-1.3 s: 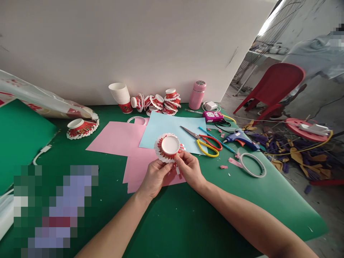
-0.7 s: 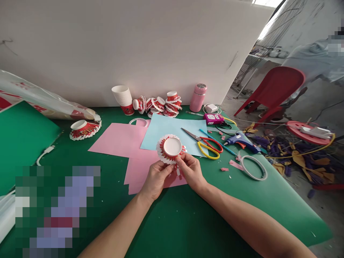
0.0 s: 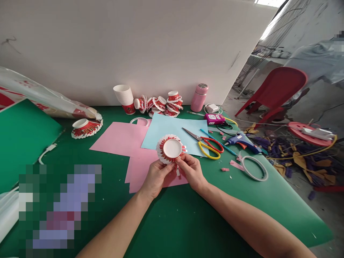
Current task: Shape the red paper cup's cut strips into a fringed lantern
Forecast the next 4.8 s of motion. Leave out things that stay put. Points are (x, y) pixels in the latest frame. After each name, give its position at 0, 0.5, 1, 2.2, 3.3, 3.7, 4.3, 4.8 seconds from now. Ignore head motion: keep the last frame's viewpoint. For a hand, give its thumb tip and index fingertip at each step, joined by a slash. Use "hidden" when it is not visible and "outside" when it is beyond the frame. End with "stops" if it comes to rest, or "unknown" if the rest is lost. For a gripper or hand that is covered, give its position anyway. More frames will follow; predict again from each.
red and white fringed paper cup: (171, 150) (170, 151) (160, 146) (160, 150) (165, 154) (168, 155) (165, 154) (163, 153)
left hand: (176, 161)/(176, 161) (175, 162)/(174, 162) (167, 154)/(165, 156) (166, 156)/(166, 151) (171, 161)/(173, 155) (176, 165)/(177, 158) (171, 162)/(172, 158) (168, 160)/(169, 155)
right hand: (176, 157)/(178, 166) (174, 159)/(176, 167) (180, 159)/(180, 160) (179, 164)/(175, 160) (180, 159)/(178, 160) (180, 159)/(178, 160) (178, 168)/(170, 169) (175, 170)/(168, 170)

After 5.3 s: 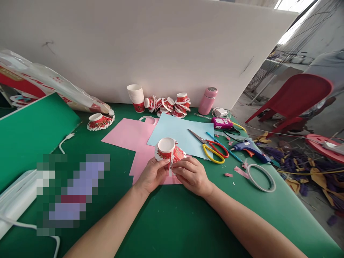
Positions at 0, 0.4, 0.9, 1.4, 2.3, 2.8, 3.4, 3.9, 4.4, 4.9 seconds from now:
left hand: (171, 158)/(175, 151) (172, 158)/(173, 155) (172, 158)/(172, 154) (175, 159)/(175, 159) (174, 160)/(176, 160) (175, 160)/(177, 158) (176, 161)/(178, 157) (175, 160)/(175, 157) (174, 159)/(175, 155) (175, 160)/(177, 157)
right hand: (176, 171)/(171, 172) (171, 173)/(169, 169) (174, 168)/(169, 167) (177, 167)/(172, 166) (178, 163)/(177, 166) (177, 158)/(179, 164) (177, 158)/(180, 165) (178, 162)/(178, 165) (176, 167)/(172, 167) (175, 166)/(174, 165)

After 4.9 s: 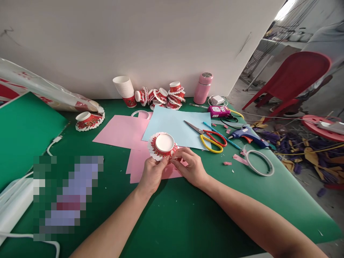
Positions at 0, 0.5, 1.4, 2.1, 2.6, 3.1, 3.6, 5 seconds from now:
red and white fringed paper cup: (163, 146) (164, 146) (163, 147) (165, 147) (166, 146) (167, 145) (167, 145) (171, 143)
left hand: (171, 154)/(174, 151) (171, 155)/(173, 151) (171, 154)/(173, 151) (174, 158)/(175, 150) (175, 158)/(175, 150) (174, 154)/(177, 151) (176, 157)/(177, 150) (176, 158)/(177, 157)
right hand: (172, 160)/(171, 160) (172, 158)/(173, 162) (171, 157)/(174, 158) (173, 153)/(177, 156) (175, 151)/(177, 157) (176, 149)/(178, 156) stops

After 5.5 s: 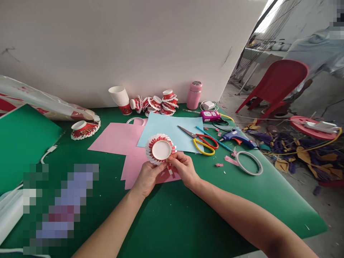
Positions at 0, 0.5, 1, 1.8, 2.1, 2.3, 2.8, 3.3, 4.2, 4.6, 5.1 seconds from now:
red and white fringed paper cup: (161, 150) (154, 151) (160, 151) (151, 148) (155, 150) (156, 150) (159, 152) (160, 154) (153, 149) (157, 148) (158, 150)
left hand: (168, 161)/(170, 158) (163, 157)/(165, 154) (168, 160)/(170, 157) (156, 154)/(157, 148) (159, 156)/(161, 152) (161, 157)/(163, 153) (165, 161)/(168, 151) (169, 163)/(171, 158) (159, 157)/(161, 155) (163, 159)/(165, 157) (163, 160)/(163, 158)
right hand: (168, 157)/(170, 163) (167, 155)/(168, 160) (166, 157)/(170, 163) (170, 162)/(166, 161) (169, 162)/(162, 161) (169, 161)/(164, 162) (171, 154)/(172, 155) (172, 154)/(172, 156) (162, 172)/(158, 168) (166, 160)/(166, 165) (163, 163)/(164, 168)

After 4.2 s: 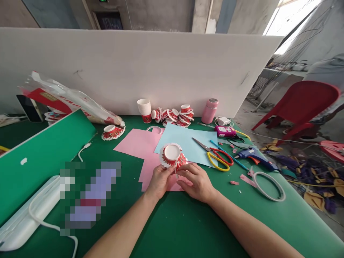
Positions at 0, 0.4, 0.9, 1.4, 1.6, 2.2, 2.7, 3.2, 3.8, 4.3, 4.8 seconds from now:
red and white fringed paper cup: (172, 156) (174, 156) (175, 158) (174, 159) (176, 159) (177, 162) (172, 161) (169, 161) (170, 160) (172, 161) (174, 162)
left hand: (177, 165)/(178, 164) (180, 167)/(182, 165) (180, 168)/(179, 167) (181, 169)/(179, 166) (183, 170)/(183, 164) (185, 171)/(182, 164) (180, 167)/(176, 160) (178, 166)/(174, 160) (180, 167)/(176, 168) (181, 169)/(178, 168) (183, 171)/(180, 166)
right hand: (179, 180)/(175, 175) (182, 169)/(181, 174) (179, 172)/(179, 176) (180, 166)/(181, 172) (182, 167)/(183, 172) (183, 170)/(184, 174) (182, 171)/(182, 170) (177, 177)/(177, 177) (181, 173)/(182, 177) (183, 169)/(185, 174) (182, 167)/(185, 173)

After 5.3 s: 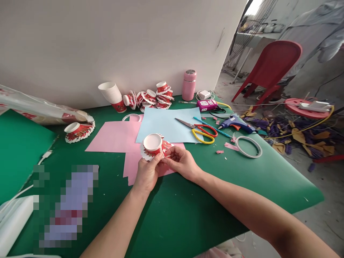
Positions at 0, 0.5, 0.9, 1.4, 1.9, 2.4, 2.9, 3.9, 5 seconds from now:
red and white fringed paper cup: (154, 147) (154, 146) (155, 146) (158, 147) (161, 144) (160, 145) (164, 140) (158, 142) (156, 144)
left hand: (165, 151)/(162, 145) (165, 152)/(163, 146) (166, 153)/(163, 147) (167, 154)/(166, 149) (170, 155)/(171, 158) (170, 156)/(171, 155) (169, 154)/(171, 154) (164, 151)/(166, 150) (160, 150)/(161, 143)
right hand: (161, 160)/(166, 157) (163, 156)/(167, 160) (164, 154)/(168, 158) (166, 152)/(171, 157) (168, 151)/(174, 155) (167, 152)/(172, 156) (170, 148)/(174, 153) (171, 147)/(169, 156) (170, 156)/(164, 155)

